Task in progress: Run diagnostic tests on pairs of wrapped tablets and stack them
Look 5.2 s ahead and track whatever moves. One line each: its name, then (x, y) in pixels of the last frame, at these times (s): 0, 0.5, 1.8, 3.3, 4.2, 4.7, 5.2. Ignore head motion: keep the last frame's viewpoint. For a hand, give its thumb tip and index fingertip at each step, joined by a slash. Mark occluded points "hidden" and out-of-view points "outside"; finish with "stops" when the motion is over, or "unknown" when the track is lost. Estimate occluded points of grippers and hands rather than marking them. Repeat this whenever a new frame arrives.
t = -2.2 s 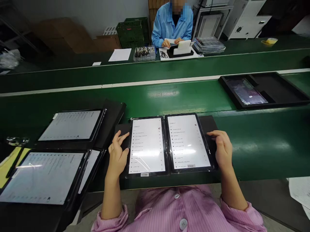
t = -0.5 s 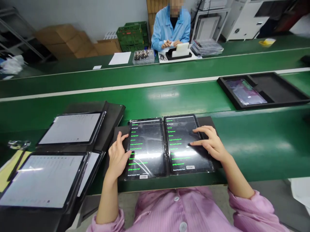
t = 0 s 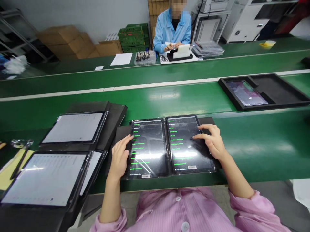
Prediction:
left hand: (128, 149)/(132, 137) (127, 151)/(131, 136) (137, 117)/(142, 123) (119, 113)/(125, 118) (110, 139)/(108, 140) (118, 142)/(114, 138) (121, 142)/(108, 136)
right hand: (207, 140)/(193, 139) (193, 150)/(183, 141) (216, 133)/(213, 143) (218, 132)/(215, 143) stops

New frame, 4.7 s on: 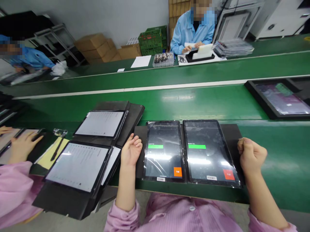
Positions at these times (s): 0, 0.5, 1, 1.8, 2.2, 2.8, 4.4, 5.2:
left hand: (136, 139)/(133, 135) (138, 139)/(127, 132) (168, 156)/(168, 152) (185, 137)/(187, 121) (181, 136)/(180, 122) (170, 119)/(167, 114) (171, 119)/(167, 115) (179, 130)/(171, 119)
right hand: (245, 139)/(242, 154) (244, 139)/(241, 154) (235, 140)/(219, 142) (214, 120)/(207, 120) (213, 120)/(206, 125) (215, 115)/(205, 119) unknown

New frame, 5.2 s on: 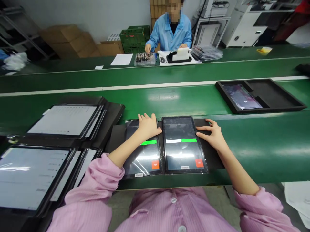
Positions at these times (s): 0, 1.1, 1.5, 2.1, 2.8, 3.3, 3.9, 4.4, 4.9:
black foam tray with two wrapped tablets: (163, 144) (163, 144) (163, 144) (163, 144) (163, 144) (160, 145) (188, 136) (256, 134) (279, 138)
left hand: (158, 128)/(151, 118) (140, 143)/(136, 127) (127, 164)/(126, 143) (157, 132)/(156, 123) (126, 142)/(128, 133) (104, 165)/(107, 162) (131, 139)/(130, 132) (217, 143)/(211, 140) (203, 144)/(207, 140)
right hand: (195, 132)/(196, 129) (195, 133)/(196, 128) (189, 150)/(188, 147) (198, 123)/(196, 120) (191, 125)/(191, 122) (191, 125)/(191, 122) (245, 151)/(242, 147) (220, 152)/(222, 143) (221, 153)/(211, 145)

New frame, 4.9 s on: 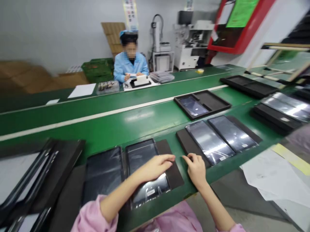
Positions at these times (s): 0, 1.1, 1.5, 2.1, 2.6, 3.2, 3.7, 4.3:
left hand: (168, 161)/(174, 156) (110, 173)/(107, 162) (70, 222)/(55, 222) (85, 186)/(96, 174) (68, 205)/(83, 183) (80, 203)/(82, 183) (92, 198)/(77, 180) (84, 199)/(78, 181)
right hand: (191, 162)/(182, 157) (169, 154)/(170, 146) (173, 158)/(172, 151) (158, 159)/(155, 155) (161, 158)/(157, 156) (166, 156)/(163, 148) (167, 157)/(164, 148) (146, 184)/(146, 181)

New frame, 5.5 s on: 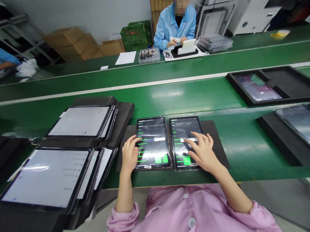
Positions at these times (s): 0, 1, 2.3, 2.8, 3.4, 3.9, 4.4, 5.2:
left hand: (136, 146)/(141, 140) (130, 144)/(130, 138) (166, 128)/(164, 125) (156, 123)/(158, 122) (160, 117)/(161, 114) (161, 116)/(161, 116) (168, 114)/(161, 115) (160, 114)/(162, 115)
right hand: (188, 149)/(184, 142) (209, 141)/(210, 129) (202, 115)/(191, 117) (204, 111)/(194, 119) (202, 112)/(192, 115) (188, 110)/(189, 117) (191, 116)/(194, 114) (194, 116)/(194, 113)

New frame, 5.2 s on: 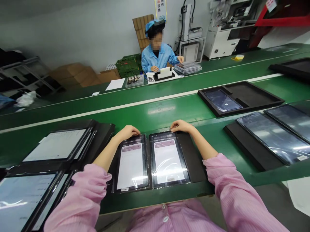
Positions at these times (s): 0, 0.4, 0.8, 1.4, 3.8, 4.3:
left hand: (138, 133)/(141, 133) (128, 159)/(131, 152) (138, 168)/(138, 155) (145, 148)/(149, 144) (132, 135)/(134, 138) (123, 132)/(125, 134)
right hand: (170, 131)/(171, 129) (183, 148)/(179, 145) (186, 151)/(181, 147) (179, 142)/(183, 144) unknown

